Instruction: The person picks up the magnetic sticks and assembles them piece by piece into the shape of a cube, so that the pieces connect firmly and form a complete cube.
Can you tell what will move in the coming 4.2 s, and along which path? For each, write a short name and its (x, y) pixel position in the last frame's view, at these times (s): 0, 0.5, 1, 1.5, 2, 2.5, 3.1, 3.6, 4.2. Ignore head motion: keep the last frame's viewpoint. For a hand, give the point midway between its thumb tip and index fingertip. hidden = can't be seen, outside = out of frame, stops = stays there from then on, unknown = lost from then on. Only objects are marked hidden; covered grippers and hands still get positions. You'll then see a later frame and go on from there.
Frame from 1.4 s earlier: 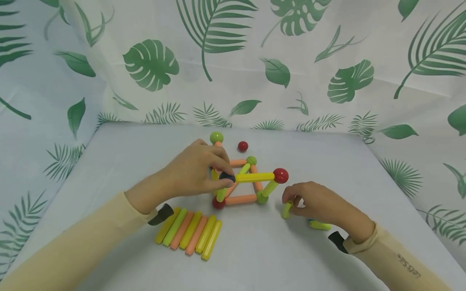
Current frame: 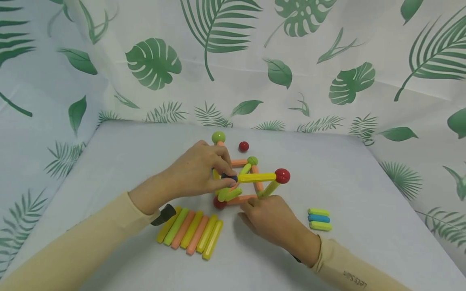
long yellow magnetic stick: (213, 239) (213, 249) (250, 205) (256, 192) (255, 188) (255, 199) (258, 211) (261, 224) (257, 197)
right hand: (253, 213) (230, 241) (261, 205) (268, 189) (266, 187) (269, 198) (263, 210) (266, 226) (266, 201)

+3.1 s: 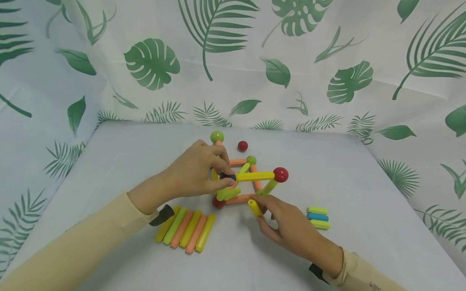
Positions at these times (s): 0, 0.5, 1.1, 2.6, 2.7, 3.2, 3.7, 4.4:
long lime-green magnetic stick: (269, 187) (269, 187) (269, 187) (269, 187) (269, 187) (269, 187) (266, 187) (258, 200)
short lime-green magnetic stick: (232, 193) (232, 193) (232, 193) (232, 193) (232, 193) (232, 193) (230, 194) (222, 191)
long yellow magnetic stick: (256, 210) (260, 223) (255, 196) (253, 183) (254, 183) (253, 181) (253, 182) (244, 188)
left hand: (240, 181) (240, 181) (241, 181) (249, 177) (249, 177) (248, 177) (240, 181) (226, 173)
right hand: (262, 209) (265, 224) (264, 200) (260, 187) (259, 187) (254, 193) (276, 171) (269, 184)

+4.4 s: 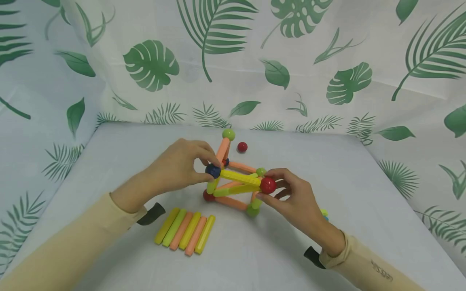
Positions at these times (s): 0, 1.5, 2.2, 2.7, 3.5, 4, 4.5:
long lime-green magnetic stick: (258, 202) (217, 199) (217, 200) (217, 200) (217, 200) (217, 200) hidden
long yellow magnetic stick: (205, 234) (205, 234) (203, 237) (211, 237) (239, 238) (246, 190) (245, 187)
left hand: (225, 174) (224, 147) (235, 190) (234, 190) (232, 190) (232, 190) (241, 190)
right hand: (268, 186) (267, 213) (222, 227) (222, 224) (252, 234) (260, 194) (261, 188)

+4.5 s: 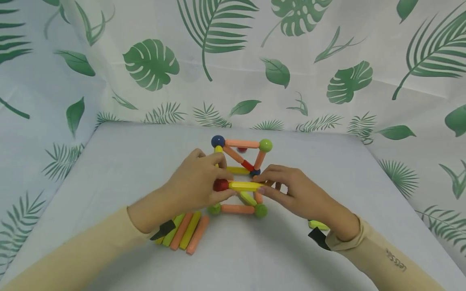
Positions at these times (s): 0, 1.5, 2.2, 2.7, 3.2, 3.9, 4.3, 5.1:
red magnetic ball: (242, 149) (250, 149) (271, 161) (278, 190) (277, 201) (278, 187) stops
right hand: (262, 187) (262, 148) (278, 162) (285, 192) (285, 201) (287, 185) (280, 199) (212, 243)

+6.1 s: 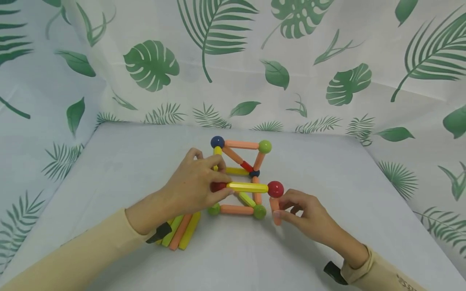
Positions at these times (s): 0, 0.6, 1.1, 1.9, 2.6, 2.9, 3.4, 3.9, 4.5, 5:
long orange magnetic stick: (275, 210) (270, 202) stops
short lime-green magnetic stick: hidden hidden hidden (314, 207) (274, 223) (236, 221) (225, 203) stops
long yellow magnetic stick: (189, 231) (189, 231) (189, 231) (189, 231) (189, 231) (189, 231) (189, 231) (189, 231) (186, 240) (219, 248)
right hand: (279, 210) (275, 200) (287, 202) (317, 205) (277, 226) (244, 222) (239, 206) (248, 215) (204, 233) (229, 247)

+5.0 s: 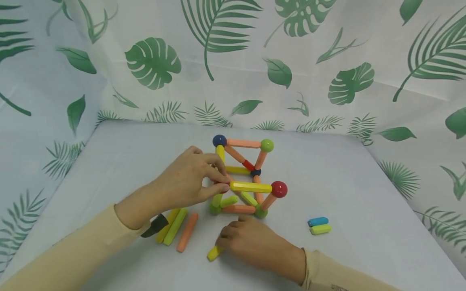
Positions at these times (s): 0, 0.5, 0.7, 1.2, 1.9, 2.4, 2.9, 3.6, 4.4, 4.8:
long lime-green magnetic stick: (217, 200) (217, 200) (217, 200) (217, 200) (217, 200) (217, 200) (217, 201) (208, 182) (213, 167) hidden
long yellow magnetic stick: hidden hidden hidden hidden hidden hidden hidden (222, 165) (231, 157) (241, 155)
long yellow magnetic stick: (251, 187) (251, 187) (251, 187) (251, 187) (251, 187) (251, 187) (251, 186) (235, 179) (231, 171) (227, 163)
red magnetic ball: (279, 189) (279, 189) (279, 189) (279, 189) (279, 189) (279, 189) (278, 188) (261, 193) (247, 192) (228, 186)
long orange magnetic stick: (269, 201) (269, 201) (269, 201) (269, 201) (269, 201) (269, 201) (267, 202) (253, 206) (242, 205) (224, 201)
short lime-green magnetic stick: (229, 201) (229, 201) (229, 201) (229, 201) (229, 201) (229, 201) (229, 203) (217, 192) (219, 181) hidden
long yellow magnetic stick: (221, 247) (249, 206) (253, 202) (253, 198) (254, 196) (253, 195) (253, 195) (238, 192) (232, 186) hidden
left hand: (238, 188) (238, 187) (238, 187) (238, 187) (238, 187) (236, 188) (235, 189) (220, 170) (222, 152) (228, 142)
right hand: (231, 246) (255, 206) (258, 203) (259, 201) (258, 199) (279, 185) (277, 188) (263, 219) (278, 193) (275, 210)

